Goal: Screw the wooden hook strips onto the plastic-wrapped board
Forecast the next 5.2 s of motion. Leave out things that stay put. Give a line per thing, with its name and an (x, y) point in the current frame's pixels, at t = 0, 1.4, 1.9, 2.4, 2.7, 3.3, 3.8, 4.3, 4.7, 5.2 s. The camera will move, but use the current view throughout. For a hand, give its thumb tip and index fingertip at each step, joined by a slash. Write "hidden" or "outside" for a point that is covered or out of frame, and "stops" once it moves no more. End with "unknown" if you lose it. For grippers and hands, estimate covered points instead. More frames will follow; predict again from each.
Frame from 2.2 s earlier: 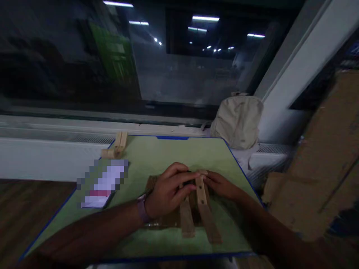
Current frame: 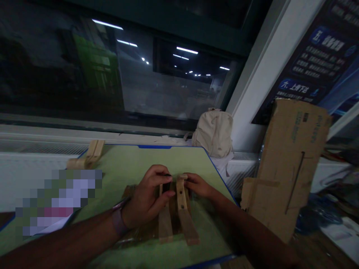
left hand: (169, 189)/(173, 180) (170, 190)/(174, 180) (166, 197)/(174, 185) (164, 192)/(173, 179) (166, 189)/(175, 178) (163, 188)/(173, 170) (162, 187)/(168, 178) (159, 186)/(167, 177) (166, 191)/(172, 181) (165, 191)/(176, 183)

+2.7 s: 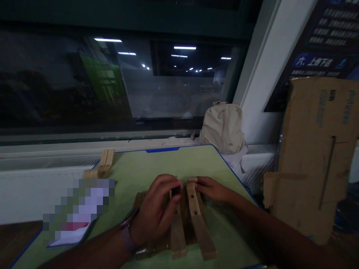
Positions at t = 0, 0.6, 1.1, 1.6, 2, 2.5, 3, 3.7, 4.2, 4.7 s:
left hand: (175, 195)/(183, 183) (172, 193)/(180, 174) (171, 193)/(176, 184) (167, 193)/(173, 183) (176, 197)/(179, 187) (174, 197)/(184, 188) (171, 195)/(180, 181) (169, 194)/(179, 183) (175, 200)/(186, 189) (174, 197)/(183, 183)

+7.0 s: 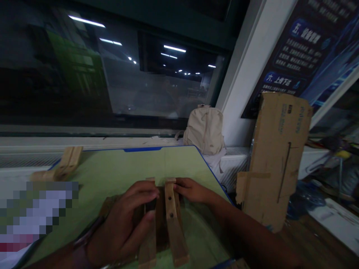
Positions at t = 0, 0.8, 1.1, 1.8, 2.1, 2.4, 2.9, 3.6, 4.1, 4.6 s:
black-handled screwdriver: (150, 205) (148, 197) (145, 203) (148, 204) (150, 201) (147, 203) (152, 193) (150, 188) (149, 188) (146, 188)
left hand: (146, 209)/(156, 195) (146, 200)/(155, 189) (143, 203)/(153, 191) (147, 204)/(159, 192) (142, 201)/(155, 189) (144, 201)/(157, 196) (151, 196)/(162, 185) (148, 191)/(154, 174) (150, 192)/(153, 174) (152, 191)/(155, 176)

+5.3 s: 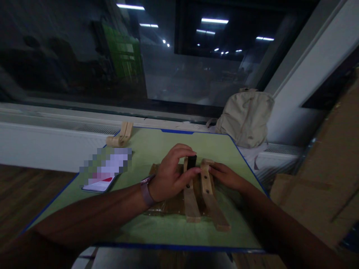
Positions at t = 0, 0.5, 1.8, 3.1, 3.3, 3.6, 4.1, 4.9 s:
left hand: (198, 171)/(196, 155) (190, 166)/(197, 154) (190, 163)/(196, 151) (185, 162)/(196, 151) (192, 167)/(200, 156) (186, 163)/(195, 149) (190, 164)/(201, 149) (201, 174)/(202, 158)
right hand: (206, 167)/(196, 166) (204, 167)/(197, 169) (203, 168)/(198, 171) (203, 167)/(198, 172) (202, 168)/(199, 173) (204, 168)/(199, 172) (206, 168)/(196, 167) (205, 167)/(198, 167)

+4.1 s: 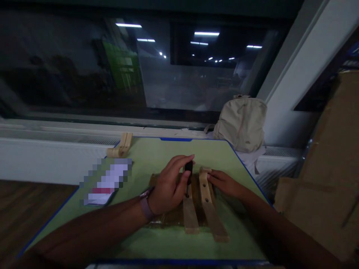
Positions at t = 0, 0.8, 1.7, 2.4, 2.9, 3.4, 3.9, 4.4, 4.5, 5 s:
left hand: (188, 173)/(197, 158) (198, 183)/(198, 167) (188, 179)/(194, 162) (192, 185)/(196, 167) (187, 176)/(195, 163) (186, 174)/(195, 160) (185, 174)/(192, 160) (187, 174)/(194, 160) (192, 179)/(196, 166) (193, 184)/(196, 169)

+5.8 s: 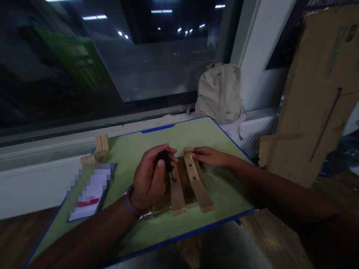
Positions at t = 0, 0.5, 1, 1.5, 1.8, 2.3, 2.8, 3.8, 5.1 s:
left hand: (163, 162)/(168, 144) (164, 162)/(169, 145) (164, 164)/(168, 146) (166, 161)/(164, 141) (174, 165)/(173, 151) (171, 164)/(169, 150) (170, 162)/(166, 140) (163, 161)/(166, 144) (168, 161)/(168, 142)

